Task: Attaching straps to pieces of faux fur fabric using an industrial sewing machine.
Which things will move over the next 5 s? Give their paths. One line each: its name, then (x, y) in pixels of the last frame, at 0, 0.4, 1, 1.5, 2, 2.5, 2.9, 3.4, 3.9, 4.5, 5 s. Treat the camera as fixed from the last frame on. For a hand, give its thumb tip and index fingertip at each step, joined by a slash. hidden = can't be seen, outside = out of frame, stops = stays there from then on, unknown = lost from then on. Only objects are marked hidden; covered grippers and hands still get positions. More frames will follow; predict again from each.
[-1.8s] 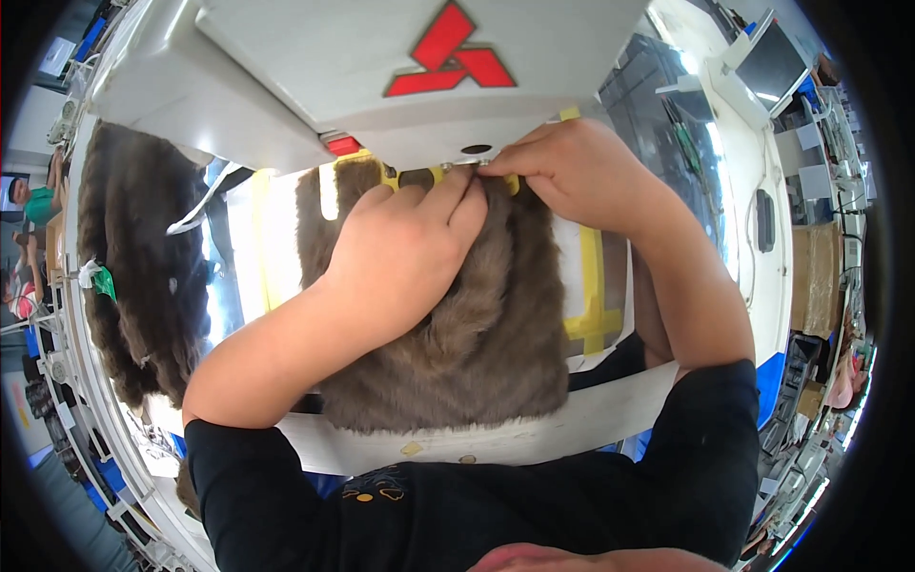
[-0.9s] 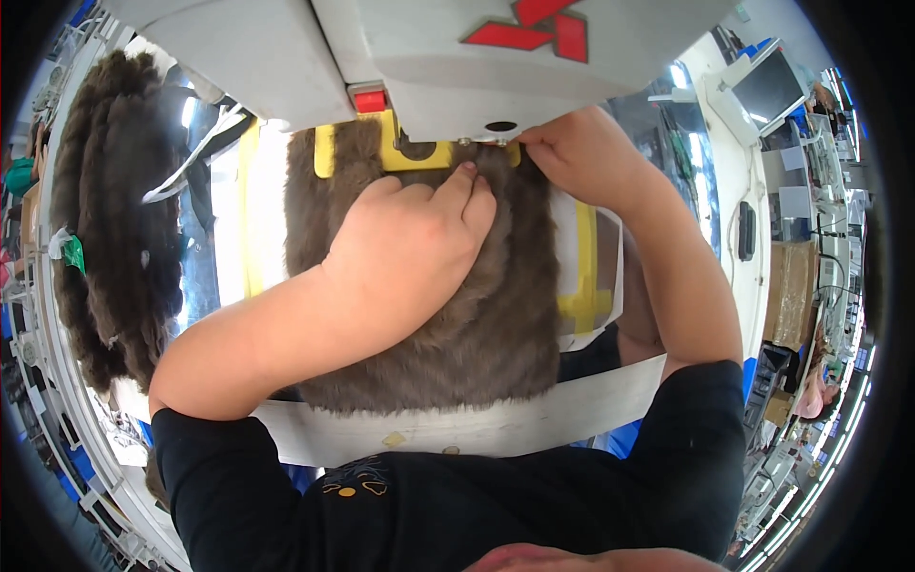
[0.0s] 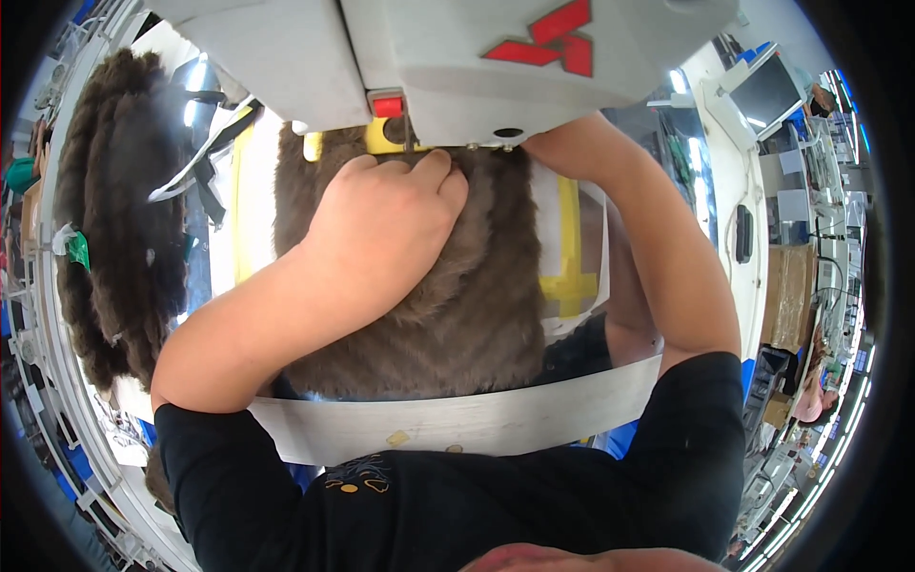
brown faux fur panel with looped strap: (415, 275) (416, 273) (419, 275) (421, 289) (433, 292) (425, 294) (440, 291) (513, 293) (532, 340) (520, 362) (544, 353)
left hand: (417, 214)/(437, 181) (412, 210)/(434, 185) (420, 211)/(436, 189) (415, 238)/(431, 216) (432, 248)/(454, 221) (413, 248)/(433, 220) (421, 262)/(452, 220) (492, 340)/(498, 288) (494, 391)/(490, 386) (505, 441)/(479, 415) (485, 411)/(494, 406)
right hand: (514, 122)/(495, 110) (527, 188)/(483, 172) (511, 196)/(474, 181) (504, 215)/(478, 204) (510, 222)/(503, 217) (503, 226)/(484, 215) (518, 216)/(496, 207) (581, 169)/(557, 151) (626, 265)/(607, 234) (618, 295)/(610, 268) (652, 312)/(652, 280)

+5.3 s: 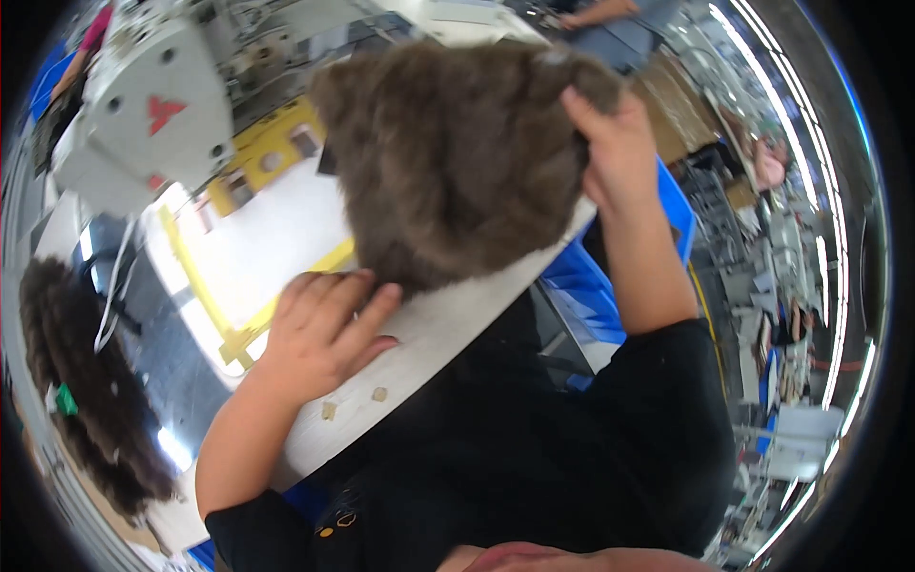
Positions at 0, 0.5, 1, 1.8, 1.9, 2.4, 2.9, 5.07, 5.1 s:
brown faux fur panel with looped strap: (457, 157) (702, 176) (619, 245) hidden hidden hidden hidden hidden hidden
left hand: (384, 337)/(390, 289) (353, 314)/(353, 273) (351, 316)/(349, 276) (116, 483)/(117, 488) (147, 545)/(153, 554) outside outside unknown
right hand: (561, 89)/(552, 64) (755, 159)/(760, 145) (667, 234)/(674, 233) (363, 211)/(356, 207) stops

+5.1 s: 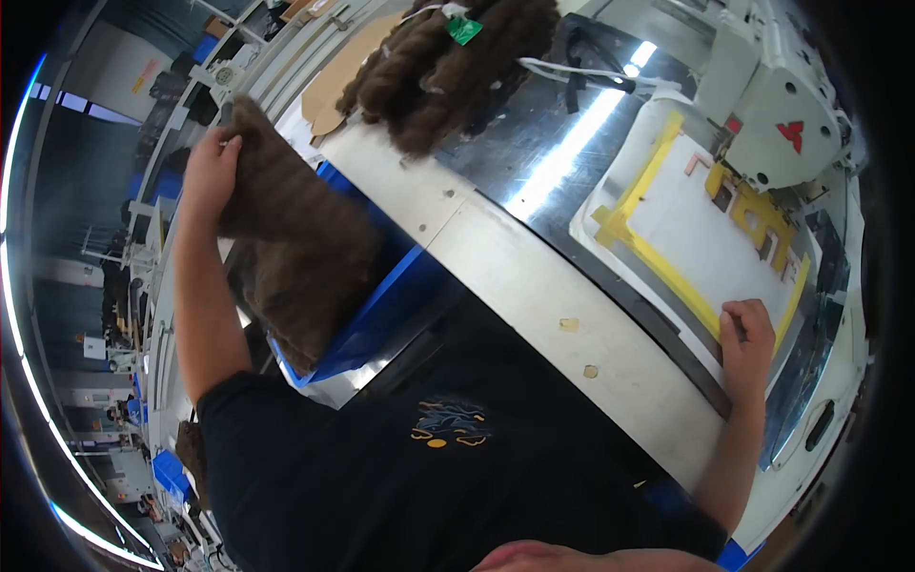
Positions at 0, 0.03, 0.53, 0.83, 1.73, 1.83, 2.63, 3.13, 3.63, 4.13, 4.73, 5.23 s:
brown faux fur panel with black tabs: (293, 193) (296, 181) (720, 275) (753, 305) (642, 343) (639, 344) (626, 345) (629, 344) (656, 322) (660, 324) (661, 324) (667, 314)
left hand: (236, 146)/(234, 141) (247, 121)/(244, 115) (713, 210)/(746, 194) (777, 142)/(765, 71) (652, 253)/(663, 230) (652, 254)/(668, 222) (680, 192)/(681, 161) (679, 169)/(681, 147) (692, 144)/(686, 136) (681, 217)/(674, 191) (675, 225)/(684, 202) (668, 219)/(674, 191)
right hand: (730, 319)/(731, 313) (730, 320)/(731, 314) (781, 331)/(812, 254) (818, 387)/(842, 366) (727, 332)/(745, 297) (723, 332)/(743, 298) (761, 286)/(760, 297) (778, 313)/(774, 323) (789, 249)/(787, 260) (770, 333)/(778, 319) (754, 327)/(763, 319) (756, 316)/(766, 305)

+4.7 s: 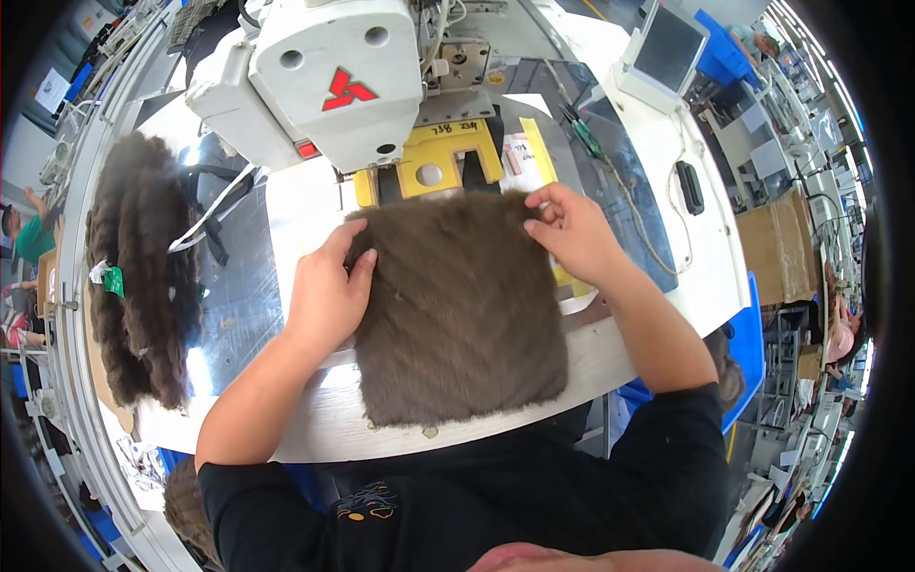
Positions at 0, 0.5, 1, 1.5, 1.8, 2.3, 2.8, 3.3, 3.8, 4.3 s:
brown faux fur panel with black tabs: (457, 310) (452, 299) (455, 284) (451, 287) (455, 284) (455, 288) (451, 288) (456, 284) (456, 280) (451, 278)
left hand: (370, 255)/(362, 226) (362, 256)/(349, 224) (357, 236)/(348, 208) (354, 240)/(348, 209) (359, 240)/(349, 208) (358, 242)/(347, 214) (354, 231)/(346, 203) (350, 232)/(341, 200) (350, 225)/(344, 196) (344, 232)/(337, 196)
right hand: (530, 227)/(533, 211) (520, 224)/(523, 198) (517, 126)/(524, 101) (481, 93)/(483, 88) (519, 131)/(523, 116) (511, 228)/(517, 205) (511, 205)/(515, 206) (518, 208)/(515, 189) (516, 200)/(510, 177) (509, 202)/(503, 176)

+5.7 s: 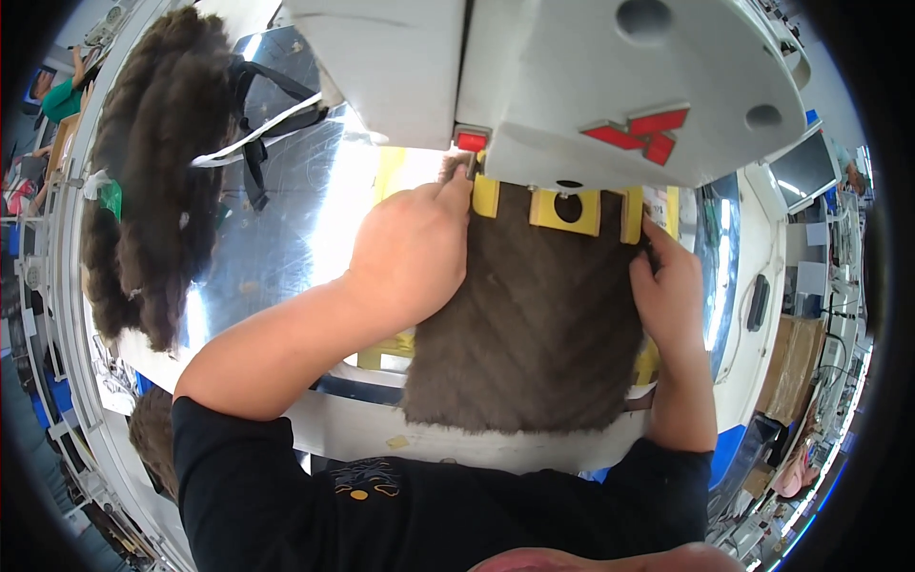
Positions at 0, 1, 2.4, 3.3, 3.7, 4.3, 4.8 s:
brown faux fur panel with black tabs: (532, 307) (524, 318) (513, 265) (529, 329) stops
brown faux fur strap: hidden hidden outside (529, 299) (562, 317) (637, 391) (647, 384)
left hand: (454, 218)/(455, 190) (441, 215)/(449, 192) (136, 40)/(131, 38) (406, 353)/(464, 190) (495, 439)/(533, 184) (576, 432)/(619, 401) (570, 390)/(588, 357)
right hand: (644, 256)/(645, 219) (640, 257)/(639, 216) (629, 233)/(634, 216) (664, 348)/(693, 318) (657, 357)/(668, 339) (607, 396)/(626, 380) (581, 407)/(618, 377)

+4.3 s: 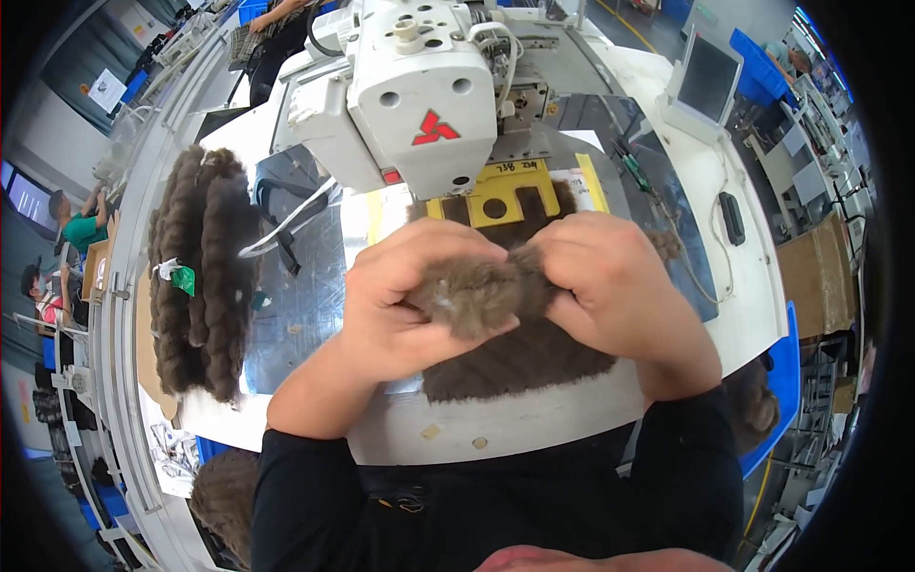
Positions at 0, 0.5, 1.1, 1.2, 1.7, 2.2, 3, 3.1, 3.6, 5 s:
brown faux fur strap: (543, 275) (555, 271) (565, 269) (563, 268) (520, 284) (502, 328) (493, 314) stops
left hand: (504, 312)/(499, 262) (496, 292)/(485, 258) (484, 284)/(484, 256) (484, 277)/(482, 252) (477, 220)/(470, 232) (465, 233)/(463, 251) (446, 277)/(450, 237) (446, 277)/(451, 236) (446, 262)/(451, 231) (440, 260)/(451, 243)
right hand: (543, 301)/(543, 279) (515, 306)/(536, 279) (514, 289)/(536, 278) (512, 287)/(537, 277) (511, 279)/(549, 271) (487, 270)/(471, 261) (484, 256)/(477, 240) (486, 258)/(480, 241) (483, 251)/(479, 241) (488, 247)/(476, 234)

